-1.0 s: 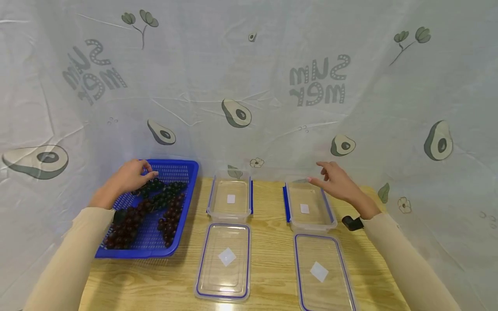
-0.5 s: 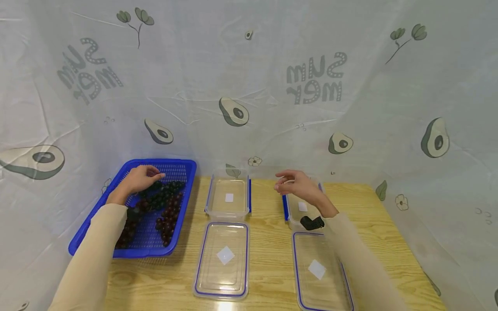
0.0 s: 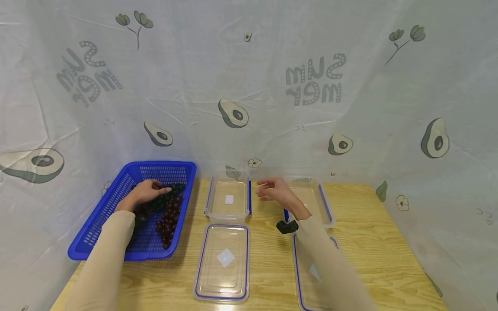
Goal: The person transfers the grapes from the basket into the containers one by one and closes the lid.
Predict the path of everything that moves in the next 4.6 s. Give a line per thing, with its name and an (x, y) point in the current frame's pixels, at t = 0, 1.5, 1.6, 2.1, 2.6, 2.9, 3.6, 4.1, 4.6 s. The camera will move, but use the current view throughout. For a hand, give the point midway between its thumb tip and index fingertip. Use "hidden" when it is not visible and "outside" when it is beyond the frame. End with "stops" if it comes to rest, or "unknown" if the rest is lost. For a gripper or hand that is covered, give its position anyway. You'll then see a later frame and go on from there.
dark green grape bunch: (166, 198) (166, 198) (166, 198) (168, 195) (167, 198) (166, 198) (164, 190) (170, 173) (183, 162)
left hand: (170, 187) (172, 194) (172, 195) (170, 197) (170, 198) (169, 198) (170, 185) (173, 168) (183, 159)
right hand: (262, 188) (252, 190) stops

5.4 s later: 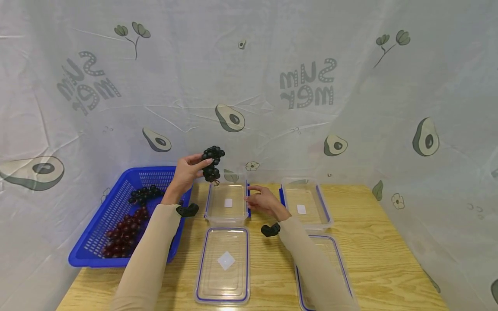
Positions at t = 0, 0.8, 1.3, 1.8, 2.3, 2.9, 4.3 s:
dark green grape bunch: (212, 163) (225, 181) (235, 193) (237, 201) stops
left hand: (213, 158) (225, 174) (239, 185) (243, 201) (243, 201) (229, 168) (176, 211)

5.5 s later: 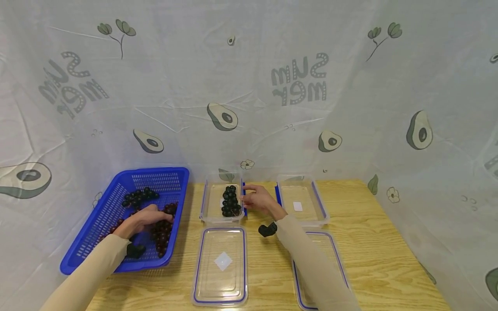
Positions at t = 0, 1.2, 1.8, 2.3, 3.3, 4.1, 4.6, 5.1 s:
red grape bunch: (163, 228) (162, 218) (153, 200) (147, 188) (182, 170) (207, 182) (214, 192) (217, 197)
left hand: (171, 219) (169, 206) (153, 187) (149, 177) (187, 159) (214, 172) (221, 184) (223, 189)

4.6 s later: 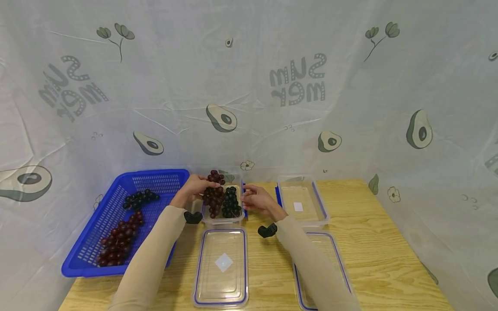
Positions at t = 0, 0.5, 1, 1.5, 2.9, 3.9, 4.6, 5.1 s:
left hand: (221, 185) (223, 190) (225, 192) (224, 194) (176, 176) (146, 195) (147, 196) (147, 200)
right hand: (247, 192) (247, 192) (247, 192) (248, 192) (281, 174) (323, 192) stops

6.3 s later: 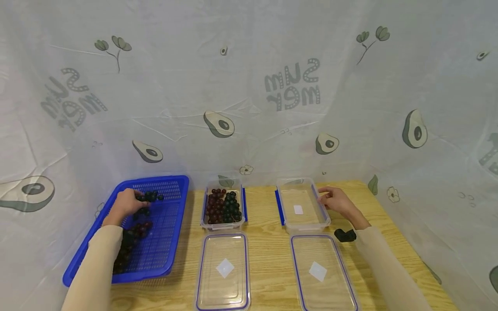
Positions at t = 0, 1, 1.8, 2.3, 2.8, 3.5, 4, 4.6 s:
dark green grape bunch: (146, 201) (172, 177) (217, 170) (246, 173) (270, 180) (294, 190) (308, 195) (309, 204)
left hand: (151, 200) (178, 172) (225, 166) (254, 170) (270, 179) (298, 187) (312, 193) (311, 201)

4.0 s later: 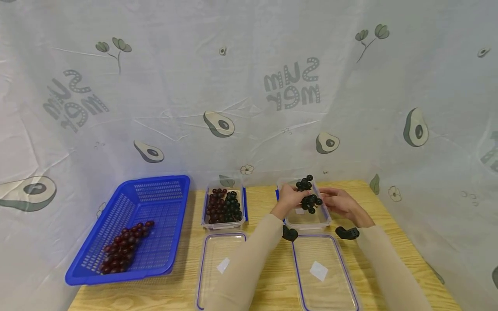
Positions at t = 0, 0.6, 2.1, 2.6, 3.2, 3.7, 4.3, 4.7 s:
dark green grape bunch: (308, 194) (310, 203) (312, 211) stops
left hand: (313, 193) (312, 201) (313, 206) (313, 203) (271, 185) (204, 192) (153, 228) (137, 229)

